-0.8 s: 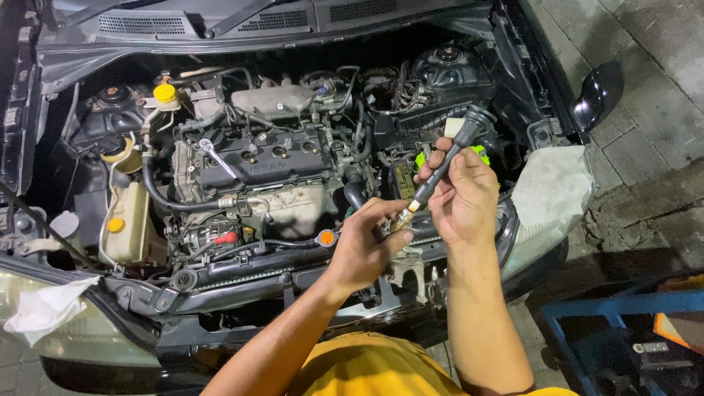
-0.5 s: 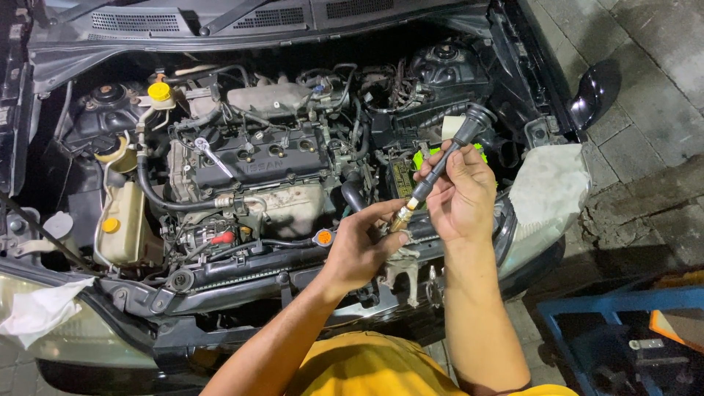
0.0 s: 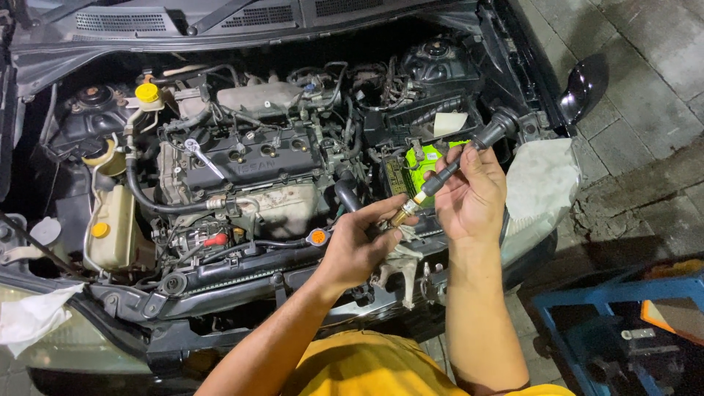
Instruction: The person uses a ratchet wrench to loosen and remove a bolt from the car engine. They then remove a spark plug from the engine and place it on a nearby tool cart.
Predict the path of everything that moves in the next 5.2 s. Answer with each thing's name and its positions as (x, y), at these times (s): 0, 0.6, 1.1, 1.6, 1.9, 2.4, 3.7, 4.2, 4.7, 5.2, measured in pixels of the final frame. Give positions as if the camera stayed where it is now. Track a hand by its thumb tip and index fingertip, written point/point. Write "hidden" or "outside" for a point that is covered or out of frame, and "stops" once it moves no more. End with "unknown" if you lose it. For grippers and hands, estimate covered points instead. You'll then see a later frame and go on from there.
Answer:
black rubber ignition coil boot: (462, 161) (464, 160) (460, 157) (560, 188) (658, 205) outside outside outside outside outside
spark plug: (406, 210) (408, 211) (409, 213) (473, 230) (548, 245) (628, 299) outside outside outside outside
dirty grey rag: (399, 270) (403, 267) (403, 267) (458, 280) (529, 287) (585, 324) outside outside outside outside
left hand: (405, 236)/(408, 197) (408, 228)/(407, 200) (408, 230)/(406, 206) (472, 247)/(467, 223) (543, 245)/(547, 242) (611, 290)/(624, 296) outside outside outside outside
right hand: (469, 147)/(465, 148) (473, 153)/(464, 150) (470, 155)/(456, 134) (565, 178)/(536, 166) (641, 195)/(608, 188) outside outside outside outside outside

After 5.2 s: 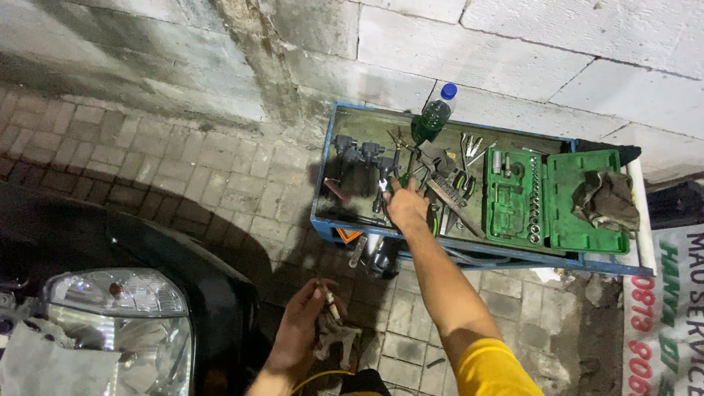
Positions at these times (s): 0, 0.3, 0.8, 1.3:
right hand: (385, 199)/(394, 182) (395, 198)/(410, 185) (417, 191)/(430, 178) (453, 148)/(455, 144)

